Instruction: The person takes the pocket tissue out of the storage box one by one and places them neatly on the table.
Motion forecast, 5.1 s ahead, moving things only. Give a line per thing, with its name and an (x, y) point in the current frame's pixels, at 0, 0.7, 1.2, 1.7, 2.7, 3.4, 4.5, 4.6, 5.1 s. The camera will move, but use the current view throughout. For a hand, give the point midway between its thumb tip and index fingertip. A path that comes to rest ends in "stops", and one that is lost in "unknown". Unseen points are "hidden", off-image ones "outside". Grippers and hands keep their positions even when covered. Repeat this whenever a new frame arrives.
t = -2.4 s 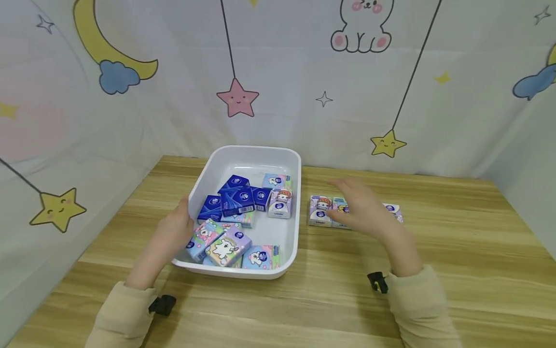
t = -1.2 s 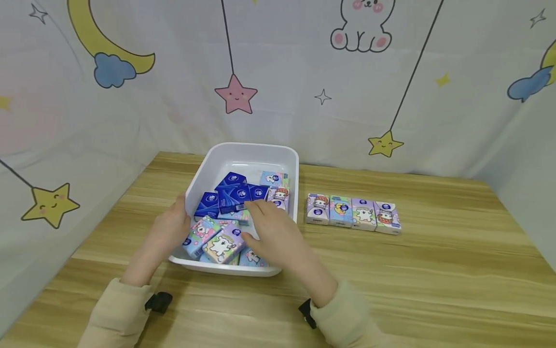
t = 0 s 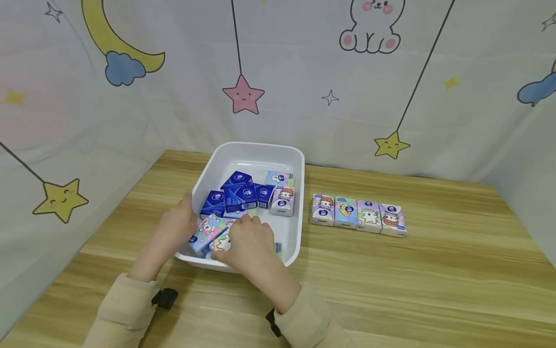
purple tissue pack with white cartoon animal: (224, 240) (225, 238) (231, 229) (246, 229) (280, 233) (304, 226) (323, 229) (323, 229) (322, 234)
right hand: (222, 251) (228, 238) (228, 222) (240, 221) (269, 227) (293, 222) (313, 223) (312, 224) (312, 228)

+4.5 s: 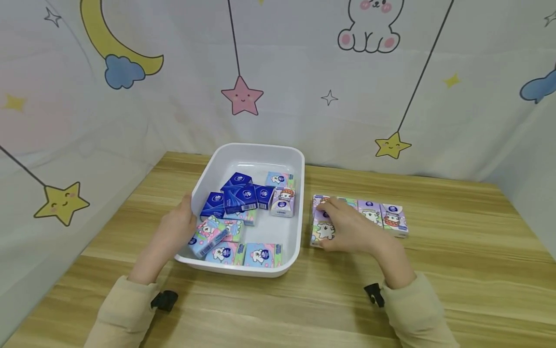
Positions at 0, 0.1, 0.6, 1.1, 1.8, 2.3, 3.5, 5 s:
right hand: (313, 224) (312, 225) (312, 229) (310, 232) (310, 232) (310, 233) (299, 220) (261, 248)

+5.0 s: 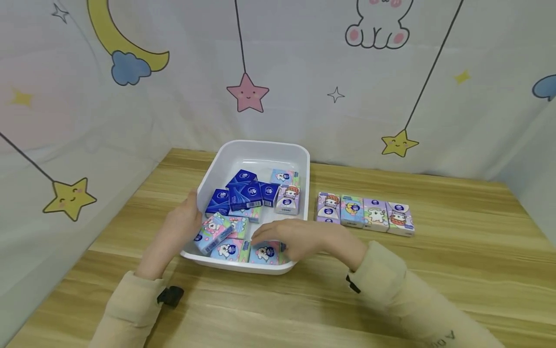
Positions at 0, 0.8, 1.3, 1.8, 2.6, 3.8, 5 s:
light blue cartoon tissue pack: (268, 252) (266, 252) (265, 251) (265, 251) (265, 243) (276, 231) (306, 222)
right hand: (266, 245) (263, 248) (262, 247) (260, 247) (260, 243) (265, 231) (294, 222)

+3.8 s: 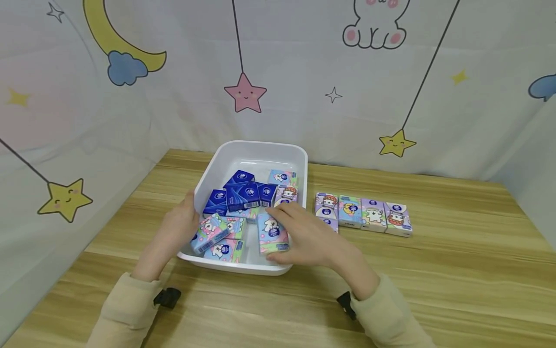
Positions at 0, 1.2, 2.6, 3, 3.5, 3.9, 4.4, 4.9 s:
light blue cartoon tissue pack: (274, 232) (304, 223) (351, 228) (352, 233) stops
right hand: (262, 231) (292, 222) (338, 231) (342, 237) stops

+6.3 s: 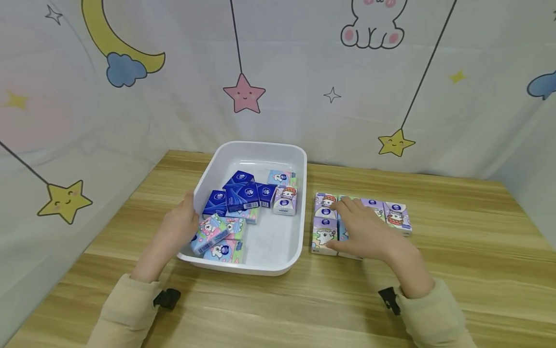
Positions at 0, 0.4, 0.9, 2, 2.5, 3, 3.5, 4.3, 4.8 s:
lilac tissue pack with cartoon girl: (285, 200) (285, 200) (285, 200) (283, 200) (282, 201) (280, 202) (279, 206) (287, 212) (313, 219)
right hand: (323, 223) (310, 220) (289, 206) (280, 201) (280, 201) (278, 203) (276, 207) (281, 213) (304, 218)

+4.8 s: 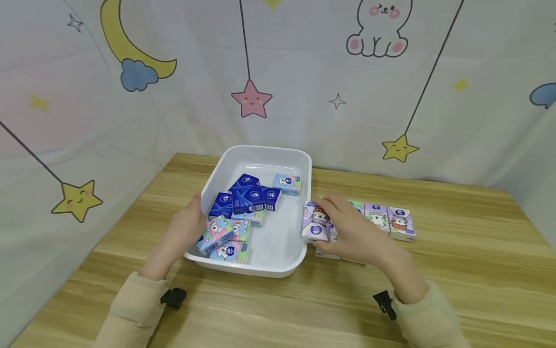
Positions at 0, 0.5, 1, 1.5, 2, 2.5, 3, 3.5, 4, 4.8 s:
lilac tissue pack with cartoon girl: (317, 221) (345, 223) (369, 233) (381, 242) (382, 244) stops
right hand: (308, 220) (337, 223) (360, 232) (371, 239) (373, 242) (370, 244) (369, 245) (369, 245) (364, 242) (352, 222)

